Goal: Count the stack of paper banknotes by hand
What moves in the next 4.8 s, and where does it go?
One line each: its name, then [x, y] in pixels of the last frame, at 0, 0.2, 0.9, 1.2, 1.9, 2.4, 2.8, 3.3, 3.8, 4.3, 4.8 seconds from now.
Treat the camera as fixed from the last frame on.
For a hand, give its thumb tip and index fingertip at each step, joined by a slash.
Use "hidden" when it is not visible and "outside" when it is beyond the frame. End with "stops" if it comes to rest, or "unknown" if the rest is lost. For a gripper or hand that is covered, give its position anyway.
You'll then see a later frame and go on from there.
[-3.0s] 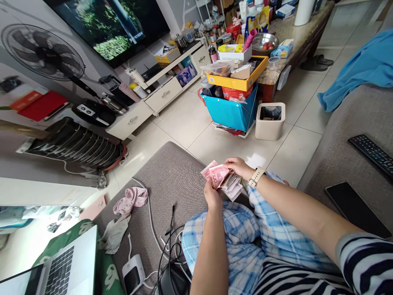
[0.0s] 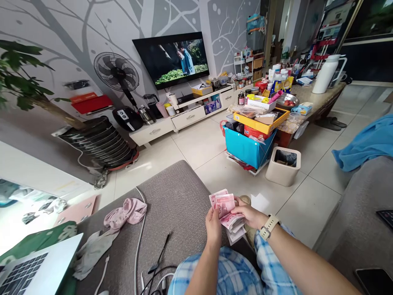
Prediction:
right hand: [232, 212]/[228, 203] [228, 212]/[224, 208] [231, 204]/[229, 200] [236, 200]/[239, 203] [235, 201]/[238, 205] [235, 200]/[238, 204] [236, 199]/[239, 203] [238, 195]/[238, 202] [238, 194]/[241, 199] [237, 198]/[241, 202] [237, 199]/[240, 202]

